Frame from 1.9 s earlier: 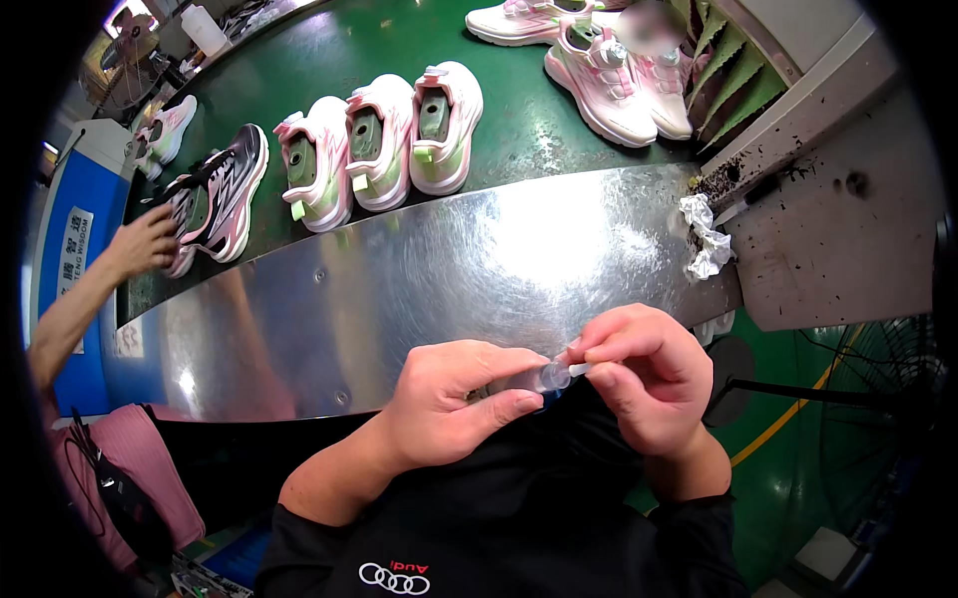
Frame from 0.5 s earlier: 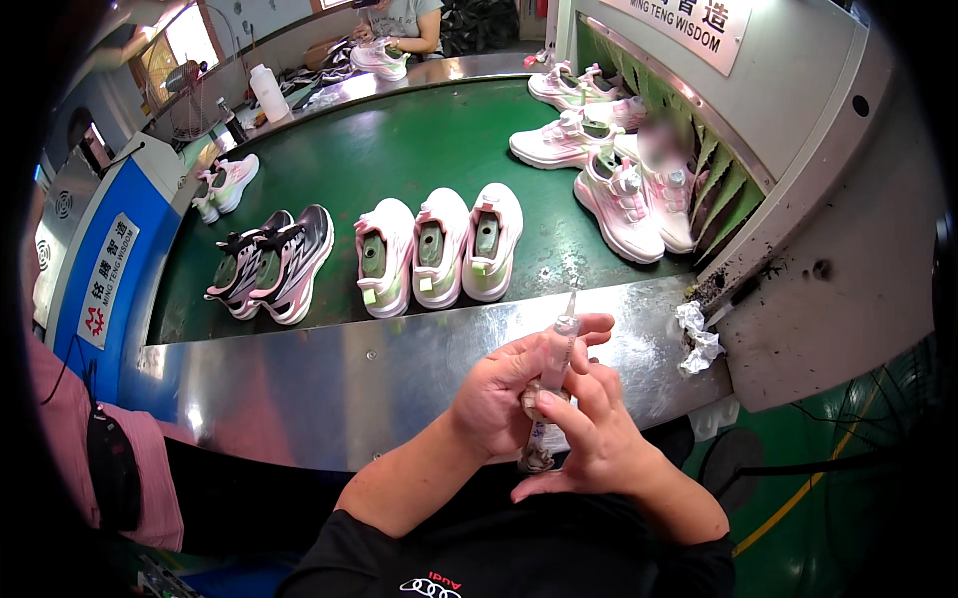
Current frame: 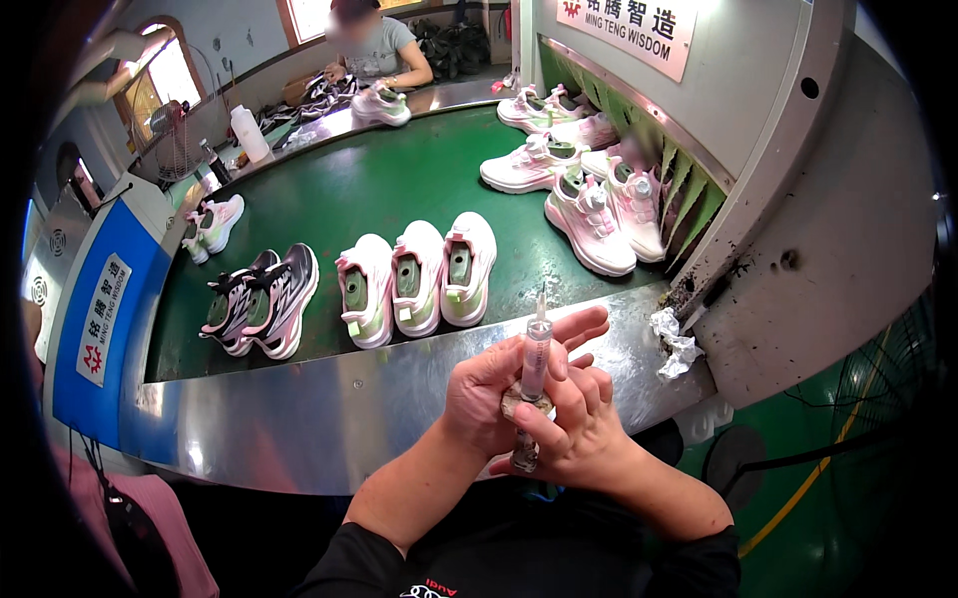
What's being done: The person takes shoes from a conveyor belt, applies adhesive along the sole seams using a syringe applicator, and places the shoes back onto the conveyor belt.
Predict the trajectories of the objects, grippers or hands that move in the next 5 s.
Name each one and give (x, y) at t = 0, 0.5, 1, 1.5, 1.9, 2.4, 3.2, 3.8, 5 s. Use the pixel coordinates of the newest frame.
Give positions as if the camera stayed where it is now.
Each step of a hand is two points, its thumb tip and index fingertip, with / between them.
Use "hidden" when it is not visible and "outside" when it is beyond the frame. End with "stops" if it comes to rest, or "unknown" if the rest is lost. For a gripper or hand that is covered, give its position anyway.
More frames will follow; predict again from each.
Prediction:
clear syringe applicator: (531, 386) (606, 333) (621, 318) (646, 327) (631, 347) (625, 356) (622, 416) (622, 425) (553, 420)
pink and white sneaker: (467, 269) (467, 269) (471, 261) (473, 288) (438, 383) (438, 384) (452, 415) (447, 423) (437, 421)
left hand: (516, 327)/(557, 371) (472, 337)/(451, 301) (483, 293)/(452, 248) (455, 305)/(435, 252) (422, 451)/(395, 394) (422, 450)/(394, 392) (392, 390)/(388, 359) (411, 334)/(419, 349) (387, 399)/(400, 343)
right hand: (502, 462)/(508, 413) (573, 390)/(584, 359) (597, 358)/(599, 342) (614, 368)/(626, 354) (612, 379)/(609, 370) (605, 385)/(600, 381) (614, 477)/(616, 402) (628, 486)/(614, 426) (687, 447)/(560, 381)

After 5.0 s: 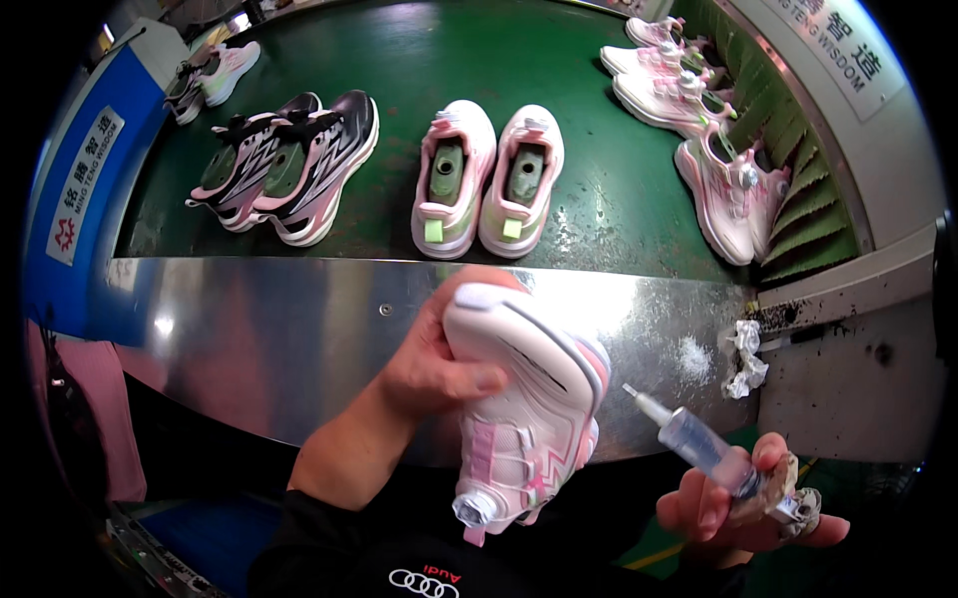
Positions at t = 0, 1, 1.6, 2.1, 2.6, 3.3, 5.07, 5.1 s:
clear syringe applicator: (726, 466) (680, 488) (676, 479) (658, 455) (632, 465) (620, 510) (586, 491) (586, 492)
pink and white sneaker: (527, 401) (542, 437) (521, 424) (496, 397) (483, 368) (484, 371) (416, 423) (413, 424)
left hand: (493, 384)/(514, 288) (513, 461)/(547, 351) (498, 440)/(525, 320) (462, 362)/(479, 274) (403, 302)/(473, 265) (417, 256)/(467, 246) (348, 460)/(348, 415) (344, 463)/(349, 422)
right hand: (831, 525)/(771, 439) (818, 550)/(728, 470) (800, 549)/(718, 470) (774, 525)/(691, 445) (747, 535)/(654, 453) (718, 563)/(635, 508) (642, 580)/(593, 489) (642, 582)/(593, 491)

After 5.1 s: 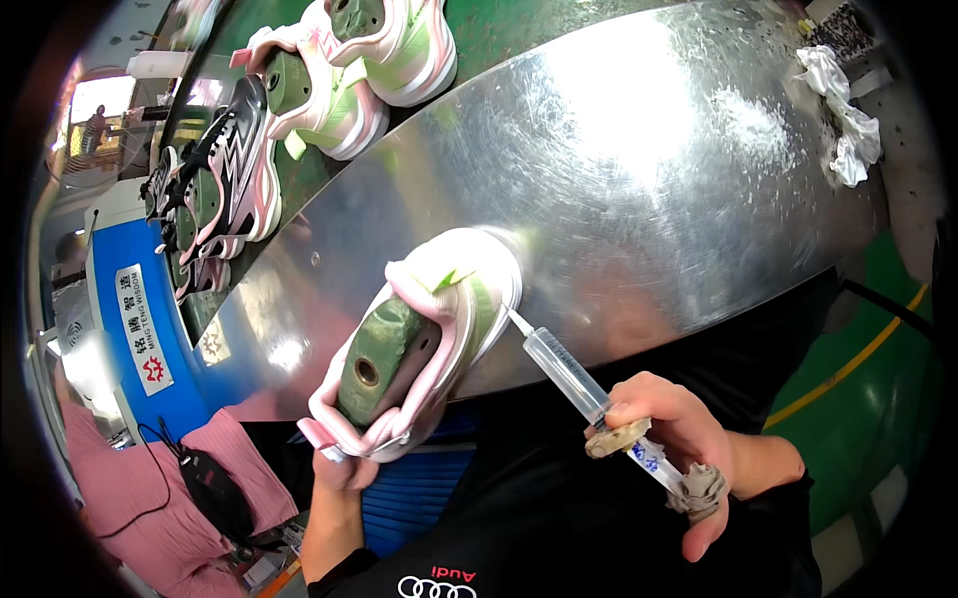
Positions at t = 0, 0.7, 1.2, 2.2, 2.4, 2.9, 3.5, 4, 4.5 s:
clear syringe applicator: (603, 414) (611, 515) (712, 597) (724, 528) (713, 518) (708, 498) (806, 281) (775, 201) (772, 205)
pink and white sneaker: (419, 344) (439, 360) (495, 348) (534, 301) (524, 283) (518, 264) (435, 363) outside outside
pink and white sneaker: (394, 45) (394, 45) (394, 45) (394, 45) (394, 45) (394, 45) (394, 45) (394, 45) outside
left hand: (343, 416)/(359, 368) (476, 487)/(505, 395) (566, 471)/(608, 371) (625, 398)/(660, 324) (628, 390)/(686, 336) (636, 378)/(695, 320) (484, 494)/(534, 401) outside/(643, 7) (476, 16)/outside
right hand: (690, 567)/(611, 413) outside/(603, 513) unknown

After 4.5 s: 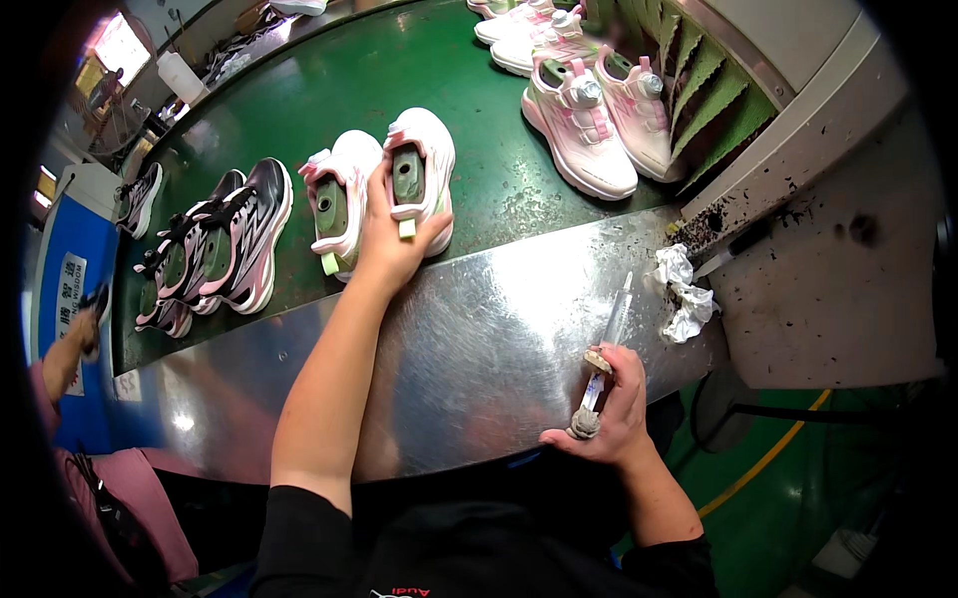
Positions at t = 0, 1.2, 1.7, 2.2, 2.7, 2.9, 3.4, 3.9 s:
clear syringe applicator: (602, 359) (624, 386) (566, 442) (454, 495) (443, 491) (449, 484) (489, 463) (499, 482)
pink and white sneaker: (418, 176) (422, 372) (307, 411) (284, 432) (279, 430) (275, 422) (306, 395) (332, 382)
left hand: (444, 217)/(391, 158) (405, 283)/(385, 272) (332, 396)/(336, 303) (344, 456)/(336, 353) (339, 458)/(335, 351) (327, 439)/(330, 337) (298, 378)/(333, 307) (269, 336)/(329, 299)
right hand: (542, 433)/(607, 351) (624, 453)/(654, 344) (719, 573)/(595, 418) outside/(435, 481) outside/(431, 475) outside/(444, 472) (622, 563)/(500, 455) (621, 565)/(504, 473)

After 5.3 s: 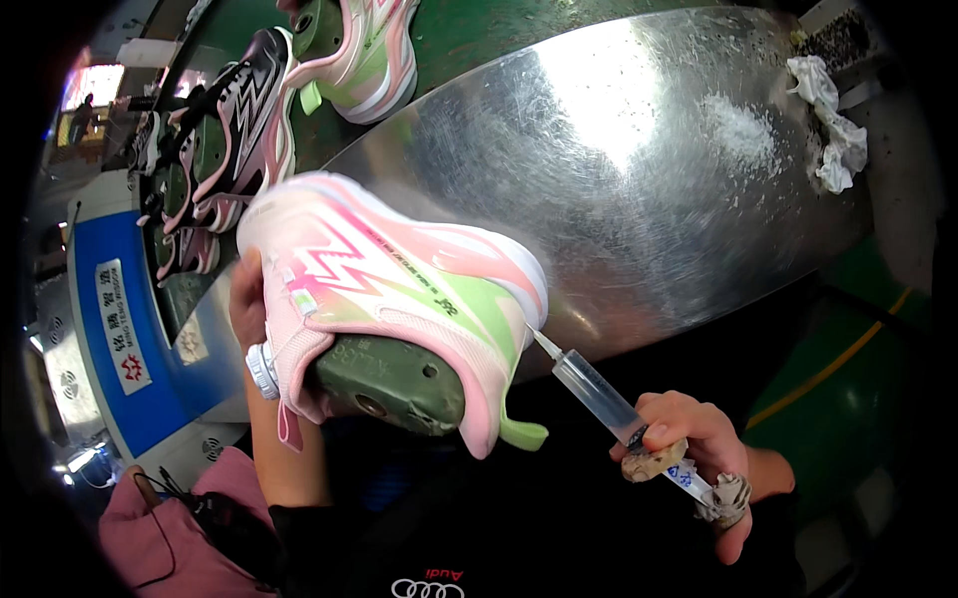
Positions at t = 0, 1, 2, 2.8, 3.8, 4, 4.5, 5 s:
clear syringe applicator: (636, 434) (578, 463) outside (686, 544) (754, 531) (759, 291) (745, 193) (732, 208)
pink and white sneaker: (392, 311) (417, 365) (495, 326) (520, 274) (520, 277) (432, 349) outside outside
pink and white sneaker: (359, 57) (359, 57) (359, 57) (359, 57) (359, 57) (359, 57) (359, 57) (385, 15)
left hand: (245, 255)/(308, 227) (395, 486)/(398, 404) (554, 475)/(589, 358) (590, 423)/(622, 366) (550, 458)/(610, 389) (422, 512)/(471, 419) (600, 21)/(607, 25) (407, 31)/outside
right hand: (732, 567)/(653, 432) outside/(581, 463) unknown

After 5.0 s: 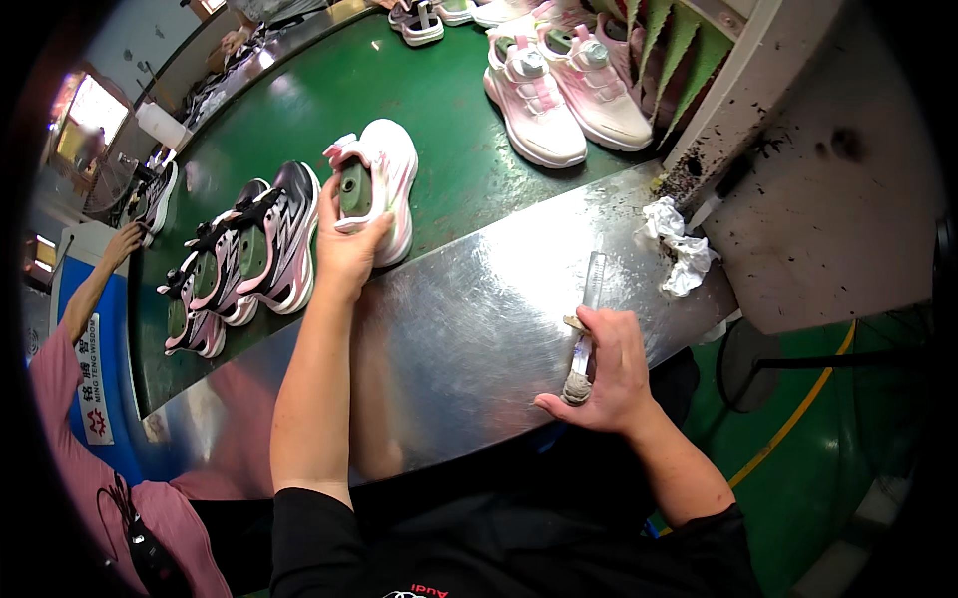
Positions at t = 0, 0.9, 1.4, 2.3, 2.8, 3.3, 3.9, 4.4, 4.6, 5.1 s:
clear syringe applicator: (585, 329) (625, 336) (618, 341) (625, 369) (566, 408) (400, 471) (363, 465) (399, 462) (421, 457) (483, 455)
pink and white sneaker: (374, 190) (304, 408) (304, 408) (400, 370) (302, 406) (277, 432) (274, 431) (272, 420) (276, 414) (312, 390)
left hand: (391, 215)/(347, 173) outside outside (364, 281)/(371, 259) (308, 388)/(314, 308) (324, 448)/(308, 352) (324, 454)/(303, 354) (305, 427)/(303, 334) (300, 415)/(304, 330) (271, 368)/(310, 315)
right hand: (545, 393)/(584, 311) (593, 421)/(632, 315) (585, 426)/(629, 317) (608, 455)/(655, 327) (666, 523)/(583, 383) outside/(362, 449) outside/(329, 445) outside/(383, 445) outside/(414, 445) (618, 552)/(478, 448)

